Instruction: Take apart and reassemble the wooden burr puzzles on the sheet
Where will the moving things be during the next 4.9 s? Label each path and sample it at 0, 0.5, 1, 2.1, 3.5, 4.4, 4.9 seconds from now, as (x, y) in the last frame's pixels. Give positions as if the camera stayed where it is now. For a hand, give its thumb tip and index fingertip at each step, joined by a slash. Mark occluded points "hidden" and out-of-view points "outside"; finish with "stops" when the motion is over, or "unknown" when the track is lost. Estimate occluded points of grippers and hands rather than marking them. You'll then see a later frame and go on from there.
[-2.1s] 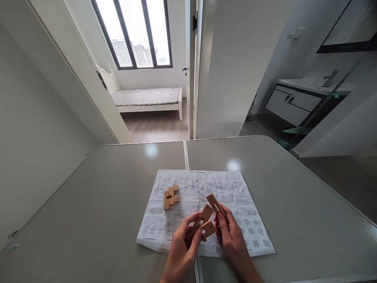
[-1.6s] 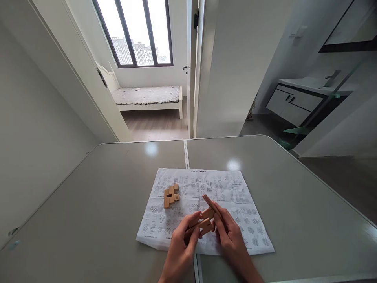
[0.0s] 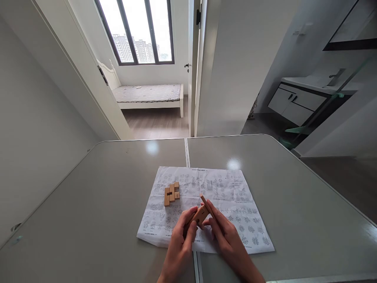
reddish-brown flat-slat wooden burr puzzle: (202, 214) (206, 216) (211, 214) (209, 213) (207, 213) (205, 213) (208, 216)
left hand: (197, 222)/(198, 209) (201, 226)/(202, 211) (203, 225)/(203, 208) (201, 222)/(207, 237) (201, 221)/(209, 230) (194, 217)/(205, 225) (194, 217)/(201, 234)
right hand: (212, 220)/(206, 200) (214, 221)/(207, 201) (223, 211)/(220, 196) (219, 216)/(214, 198) (216, 221)/(211, 201) (222, 214)/(213, 204) (212, 218)/(208, 228)

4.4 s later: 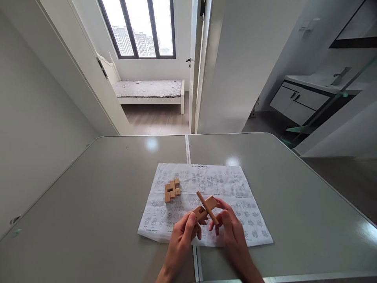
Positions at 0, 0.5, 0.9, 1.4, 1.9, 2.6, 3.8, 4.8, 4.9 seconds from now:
reddish-brown flat-slat wooden burr puzzle: (206, 209) (209, 212) (212, 216) (206, 206) (217, 219) (220, 224) (213, 237) (208, 230) (208, 230)
left hand: (195, 213)/(206, 221) (195, 214)/(202, 230) (200, 219)/(208, 231) (191, 214)/(200, 219) (199, 219)/(206, 232) (203, 227)/(213, 233) (200, 223)/(204, 212) (211, 253)/(204, 210) (212, 242)/(204, 213)
right hand: (223, 211)/(214, 201) (213, 215)/(208, 225) (207, 220)/(206, 227) (225, 205)/(221, 206) (232, 198)/(226, 195) (220, 200)/(216, 204) (212, 215)/(213, 225) (211, 212)/(209, 219) (210, 213)/(208, 220)

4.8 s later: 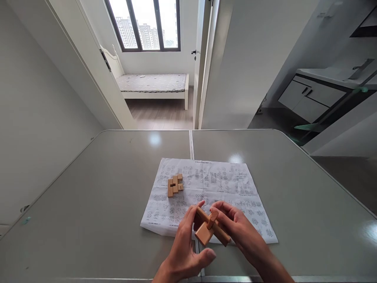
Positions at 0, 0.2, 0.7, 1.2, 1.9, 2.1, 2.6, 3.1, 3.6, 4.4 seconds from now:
reddish-brown flat-slat wooden burr puzzle: (211, 226) (211, 227) (227, 184) (232, 177) (238, 169) stops
light wooden block burr puzzle: (175, 186) (175, 186) (175, 186) (175, 186) (175, 186) (175, 186) (175, 186) (175, 186) (191, 179) (201, 191)
left hand: (213, 249)/(206, 206) (214, 238)/(206, 209) (212, 234)/(210, 212) (215, 248)/(217, 232) (209, 239)/(212, 241) (202, 229)/(202, 234) (177, 207)/(178, 214) (180, 202)/(175, 175) (197, 193)/(192, 176) (205, 211)/(206, 185)
right hand: (213, 208)/(211, 215) (213, 209)/(210, 216) (235, 182)/(235, 184) unknown

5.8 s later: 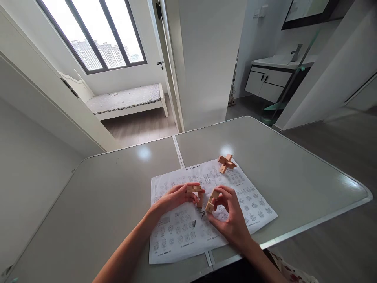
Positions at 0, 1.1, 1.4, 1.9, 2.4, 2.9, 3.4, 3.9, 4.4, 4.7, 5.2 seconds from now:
light wooden block burr puzzle: (204, 198) (195, 198) (198, 200) (202, 199) (202, 201) stops
left hand: (188, 187)/(201, 186) (187, 195)/(202, 196) (191, 195)/(207, 202) (197, 194)/(210, 202) (197, 196)/(205, 207) (201, 201)/(201, 212) (202, 201)/(203, 213) (204, 204)/(203, 214) (204, 203)/(206, 213) (204, 204)/(207, 213) (202, 200)/(204, 211)
right hand: (211, 210)/(214, 191) (196, 207)/(193, 187) (197, 207)/(195, 188) (198, 206)/(201, 189) (196, 205)/(199, 190) (197, 205)/(199, 189) (197, 205)/(199, 190) (199, 209)/(200, 193) (199, 209)/(201, 193) (200, 210)/(201, 195) (197, 206)/(201, 187)

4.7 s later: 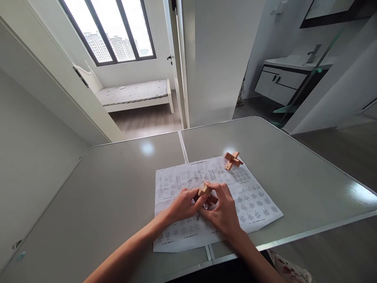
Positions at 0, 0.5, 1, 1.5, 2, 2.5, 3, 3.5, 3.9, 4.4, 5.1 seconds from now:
light wooden block burr puzzle: (206, 194) (205, 193) (195, 181) (195, 182) (199, 189) (201, 190) (201, 188) (203, 188) (203, 191) (203, 194) (199, 198)
left hand: (207, 196)/(209, 206) (205, 192)/(205, 203) (188, 173)/(194, 185) (187, 172)/(193, 190) (190, 176)/(192, 194) (197, 182)/(193, 197) (195, 180)/(194, 195) (198, 183)/(194, 198) (198, 182)/(195, 198) (200, 185)/(197, 201) (196, 183)/(193, 195)
right hand: (202, 202)/(204, 187) (199, 198)/(204, 179) (203, 197)/(202, 184) (202, 195)/(204, 180) (196, 199)/(206, 183) (200, 198)/(202, 183) (213, 187)/(205, 181) (220, 183)/(213, 176) (214, 186)/(210, 181) (209, 191)/(209, 179) (202, 200)/(207, 184)

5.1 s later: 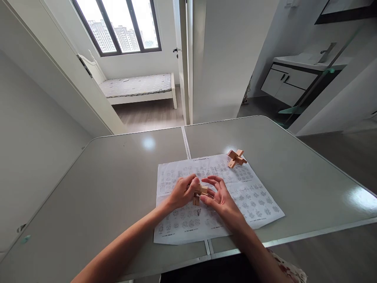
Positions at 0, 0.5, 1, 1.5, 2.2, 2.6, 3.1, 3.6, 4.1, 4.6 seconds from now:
light wooden block burr puzzle: (201, 193) (201, 195) (202, 194) (202, 187) (203, 186) (204, 186) (205, 188) (204, 187) (204, 189) (201, 184)
left hand: (199, 179)/(194, 190) (196, 177)/(199, 185) (194, 178)/(199, 183) (208, 199)/(205, 179) (210, 200)/(205, 178) (209, 201)/(208, 179) (210, 203)/(208, 180) (208, 197)/(206, 177) (205, 198)/(207, 179) (206, 201)/(206, 177)
right hand: (204, 196)/(209, 180) (201, 201)/(207, 180) (199, 202)/(206, 181) (211, 187)/(212, 177) (213, 182)/(210, 179) (214, 184)/(212, 180) (212, 187)/(212, 179) (211, 182)/(203, 183) (210, 186)/(201, 185) (208, 186)/(205, 187)

